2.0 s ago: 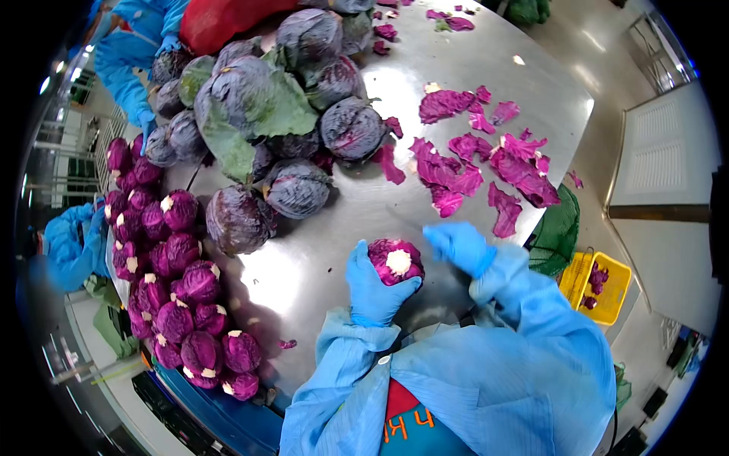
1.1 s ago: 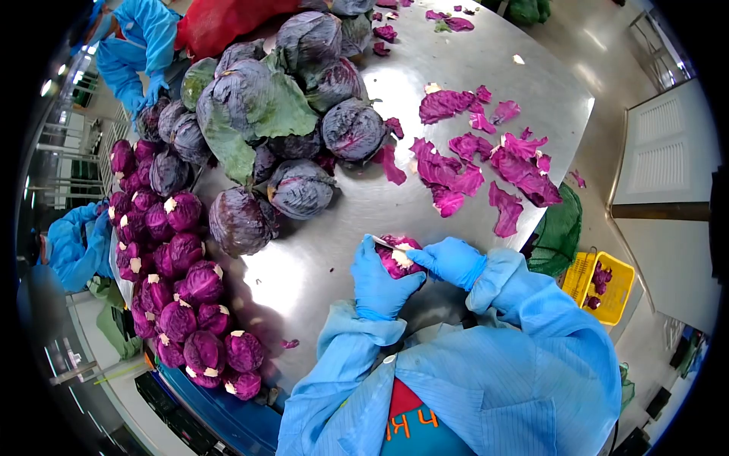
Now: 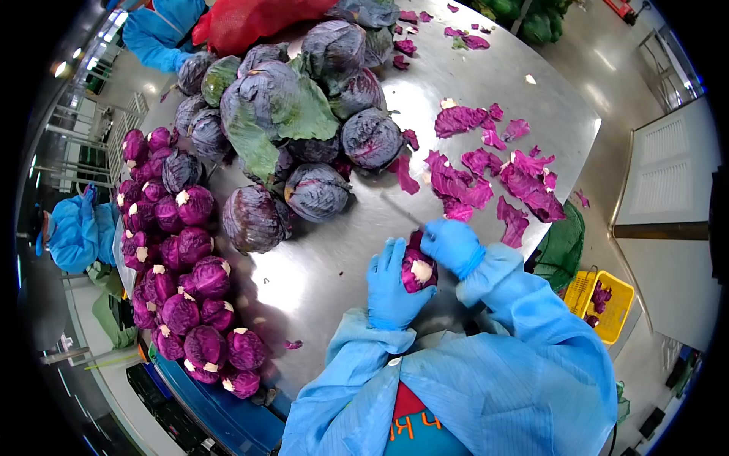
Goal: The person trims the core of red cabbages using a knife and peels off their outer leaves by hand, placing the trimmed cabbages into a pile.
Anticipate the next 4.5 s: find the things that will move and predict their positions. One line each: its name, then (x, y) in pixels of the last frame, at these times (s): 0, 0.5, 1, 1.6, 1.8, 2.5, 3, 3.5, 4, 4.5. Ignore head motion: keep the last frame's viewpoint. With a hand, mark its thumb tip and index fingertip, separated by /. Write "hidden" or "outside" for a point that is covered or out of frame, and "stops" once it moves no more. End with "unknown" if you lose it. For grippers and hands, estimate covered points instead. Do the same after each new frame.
peeled red cabbage: (417, 268) (386, 280) (390, 277) (391, 276) (393, 275) (378, 293) (369, 298) (372, 307) (388, 311) (379, 292)
curved knife with wooden handle: (412, 219) (403, 239) (393, 262) (419, 255) (414, 253) (409, 273) (404, 286) (406, 278) (407, 271) (408, 262)
left hand: (430, 289)/(402, 243) (402, 300)/(361, 258) (408, 292)/(371, 249) (408, 290)/(366, 253) (410, 288)/(366, 251) (386, 316)/(347, 277) (375, 303)/(340, 286) (382, 331)/(343, 290) (396, 340)/(360, 289) (387, 322)/(357, 267)
right hand: (423, 239)/(429, 235) (480, 228)/(482, 205) (402, 275)/(387, 256) (401, 272)/(397, 241) (416, 262)/(410, 243) (470, 221)/(483, 203) (400, 292)/(399, 280) (410, 258)/(415, 234) (415, 299)/(402, 286) (408, 280)/(397, 258)

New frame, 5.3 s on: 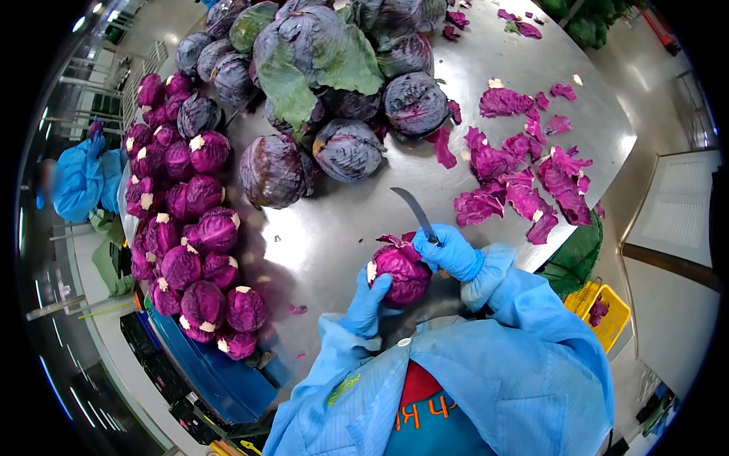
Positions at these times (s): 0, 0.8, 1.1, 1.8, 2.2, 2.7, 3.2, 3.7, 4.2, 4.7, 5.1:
peeled red cabbage: (400, 276) (385, 268) (390, 268) (374, 266) (393, 262) (422, 257) (431, 246) (431, 239) (431, 239) (438, 242) (439, 235)
curved knife with wooden handle: (425, 223) (428, 261) (440, 253) (514, 176) (549, 251) (463, 231) (441, 259) (438, 241) (437, 234) (439, 208) (440, 213)
left hand: (389, 278)/(392, 257) (365, 288)/(380, 252) (367, 290)/(385, 251) (351, 260)/(385, 242) (392, 287)/(370, 233) (437, 284)/(397, 229) (446, 270)/(407, 217) (449, 263)/(407, 214) (451, 257)/(415, 213) (460, 259)/(430, 211) (452, 239)/(428, 217)
right hand: (414, 241)/(414, 251) (408, 278)/(408, 235) (423, 250)/(420, 232) (503, 165)/(501, 154) (565, 231)/(574, 217) (467, 245)/(462, 247) (448, 273)/(461, 269) (447, 250)/(460, 260) (442, 250)/(453, 247) (445, 239)/(450, 225) (445, 233)/(452, 224)

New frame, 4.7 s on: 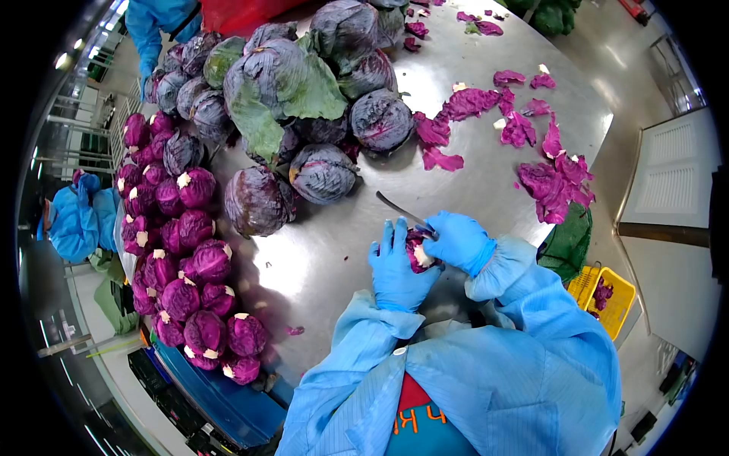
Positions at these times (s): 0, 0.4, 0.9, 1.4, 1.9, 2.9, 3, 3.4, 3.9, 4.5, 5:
peeled red cabbage: (417, 251) (417, 244) (396, 262) (396, 257) (382, 282) (387, 290) (387, 289) (391, 285) (383, 293) (375, 281) (379, 295)
curved knife with wooden handle: (415, 218) (415, 223) (434, 236) (419, 261) (479, 200) (431, 237) (443, 214) (393, 248) (406, 267) (400, 253) (444, 237)
left hand: (440, 265)/(405, 222) (431, 247)/(405, 228) (412, 287)/(373, 232) (413, 280)/(384, 229) (395, 315)/(365, 258) (399, 320)/(377, 267) (397, 321)/(373, 268) (401, 317)/(358, 254) (368, 288)/(383, 276) (369, 289)/(358, 268) (357, 307)/(371, 280)
right hand: (423, 247)/(427, 233) (423, 242)/(429, 232) (432, 252)/(425, 226) (419, 263)/(412, 245) (469, 200)/(476, 184) (443, 245)/(448, 241) (443, 230)/(446, 217) (395, 279)/(398, 255) (400, 279)/(402, 273) (393, 290)/(400, 248) (439, 214)/(442, 206)

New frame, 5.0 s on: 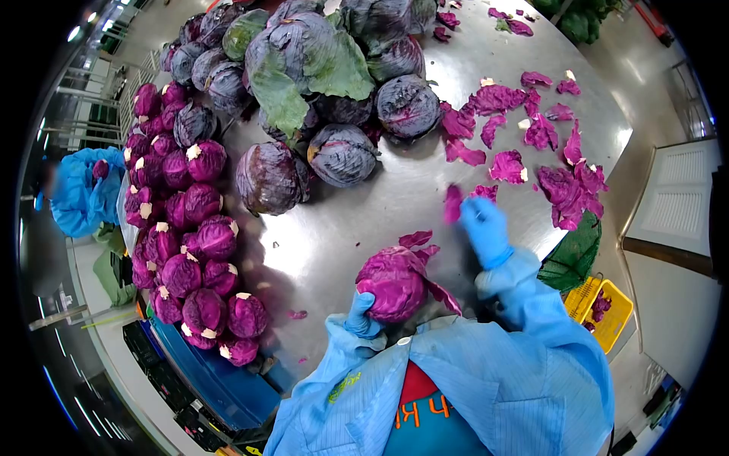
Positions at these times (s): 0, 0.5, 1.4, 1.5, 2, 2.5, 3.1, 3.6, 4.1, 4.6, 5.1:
peeled red cabbage: (391, 285) (383, 265) (381, 265) (385, 266) (398, 283) (415, 268) (419, 260) (421, 257) (421, 255) (423, 256) (430, 264)
curved knife with wooden handle: (461, 231) (410, 262) (436, 267) (452, 237) (494, 175) (465, 227) (432, 265) (424, 252) (426, 248) (431, 231) (432, 241)
left hand: (368, 296)/(383, 269) (354, 270)/(377, 247) (360, 269)/(373, 253) (362, 270)/(376, 253) (374, 285)/(390, 253) (431, 289)/(377, 239) (436, 284)/(393, 234) (441, 280)/(392, 232) (441, 277)/(394, 231) (445, 278)/(408, 229) (449, 274)/(418, 235)
right hand: (459, 208)/(462, 200) (405, 296)/(407, 228) (430, 264)/(416, 250) (442, 244)/(437, 228) (478, 174)/(479, 160) (463, 240)/(473, 245) (440, 275)/(452, 274) (432, 260)/(449, 272) (432, 260)/(447, 262) (432, 258)/(437, 229) (435, 261)/(441, 249)

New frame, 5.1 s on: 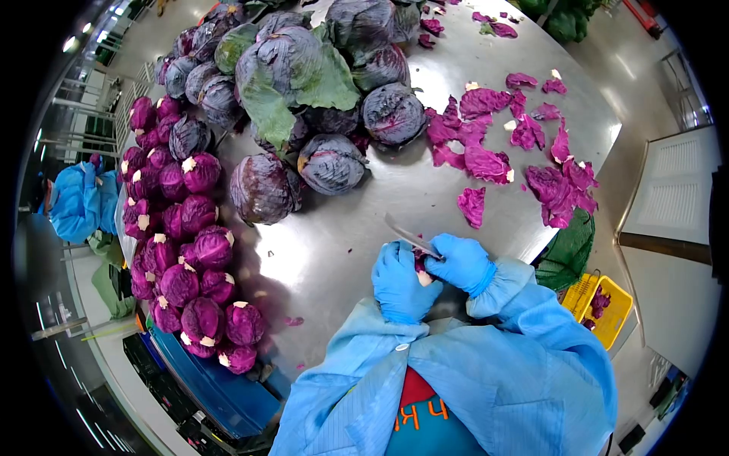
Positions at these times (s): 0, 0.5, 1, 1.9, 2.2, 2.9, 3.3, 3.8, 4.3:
peeled red cabbage: (419, 267) (403, 274) (392, 266) (385, 268) (384, 269) (389, 269) (390, 269) (394, 269) (398, 266)
curved knife with wooden handle: (420, 244) (454, 234) (415, 242) (433, 245) (418, 251) (408, 255) (402, 257) (408, 226) (405, 260)
left hand: (439, 276)/(406, 239) (425, 297)/(373, 244) (407, 293)/(363, 234) (392, 279)/(363, 241) (390, 285)/(364, 240) (392, 286)/(367, 240) (396, 285)/(371, 238) (402, 285)/(372, 238) (403, 288)/(377, 227)
right hand: (425, 264)/(430, 252) (445, 247)/(447, 221) (406, 282)/(403, 246) (419, 258)/(424, 236) (408, 270)/(411, 256) (468, 221)/(474, 194) (416, 267)/(403, 253) (413, 270)/(408, 238) (410, 267)/(401, 251)

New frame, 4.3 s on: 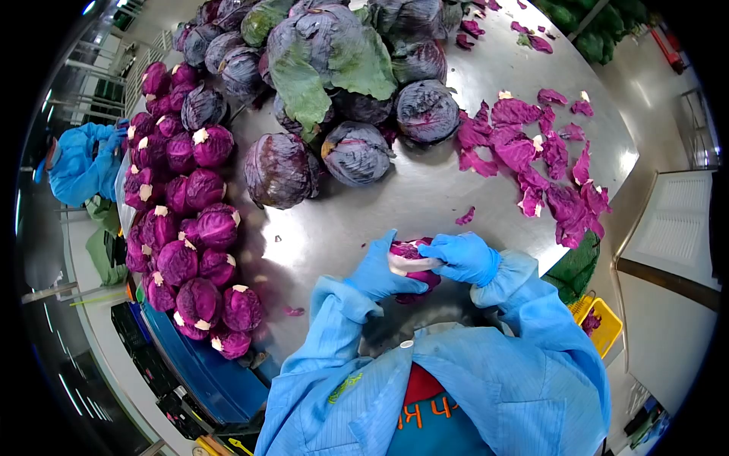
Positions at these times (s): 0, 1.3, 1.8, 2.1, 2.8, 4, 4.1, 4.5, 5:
peeled red cabbage: (413, 268) (426, 277) (425, 281) (427, 281) (421, 287) (396, 294) (395, 295) (397, 298) (403, 291)
curved knife with wooden handle: (424, 263) (446, 258) (446, 257) (446, 257) (469, 242) (434, 268) (434, 268) (425, 274) (509, 211)
left hand: (416, 291)/(397, 225) (435, 304)/(409, 241) (435, 308)/(414, 246) (434, 308)/(417, 245) (428, 316)/(412, 250) (403, 326)/(379, 269) (401, 329)/(387, 282) (394, 311)/(392, 275) (412, 325)/(386, 257)
right hand: (429, 270)/(421, 254) (447, 267)/(455, 261) (433, 276)/(438, 255) (433, 268)/(438, 257) (456, 256)/(457, 233) (418, 280)/(414, 275) (416, 277)/(413, 276) (428, 283)/(428, 266) (496, 188)/(508, 166)

